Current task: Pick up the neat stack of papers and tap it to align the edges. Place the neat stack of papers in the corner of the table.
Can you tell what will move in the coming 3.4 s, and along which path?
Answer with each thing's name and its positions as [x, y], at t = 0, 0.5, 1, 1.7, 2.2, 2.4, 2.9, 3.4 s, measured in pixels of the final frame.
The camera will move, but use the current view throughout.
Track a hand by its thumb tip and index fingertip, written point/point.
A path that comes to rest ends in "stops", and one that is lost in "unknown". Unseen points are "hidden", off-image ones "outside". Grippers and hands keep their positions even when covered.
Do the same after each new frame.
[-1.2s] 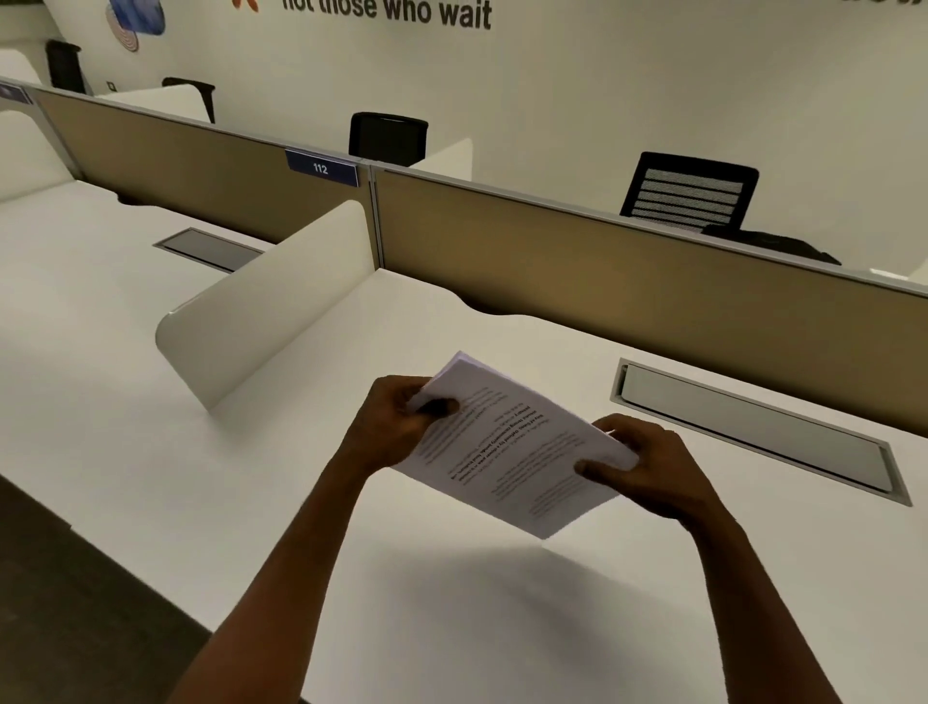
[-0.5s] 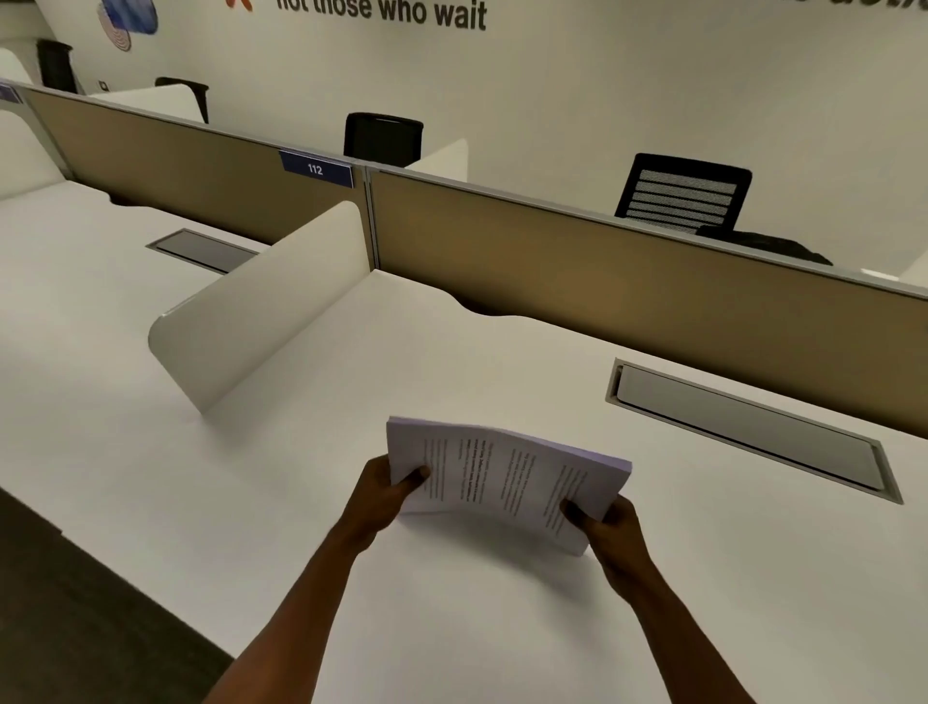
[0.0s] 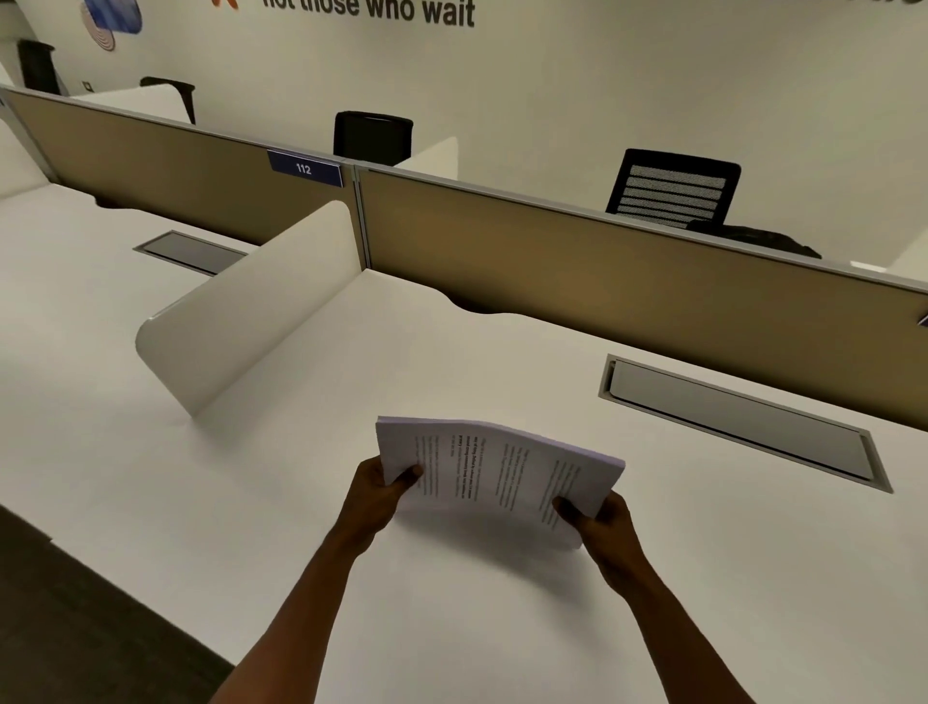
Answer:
stack of printed white papers: [494, 476] [509, 466] [487, 444] [475, 449] [469, 425] [456, 413] [412, 362] [374, 316]
left hand: [419, 467]/[420, 453] [444, 421]/[419, 357] [437, 414]/[444, 415] [426, 449]/[428, 437] [417, 432]/[419, 417] [410, 414]/[405, 398] [367, 371]/[361, 358] [333, 323]/[325, 311]
right hand: [558, 502]/[561, 482] [567, 451]/[560, 431] [588, 398]/[569, 363] [510, 469]/[510, 454] [502, 463]/[504, 441] [497, 440]/[498, 419] [444, 378]/[446, 361] [396, 330]/[404, 325]

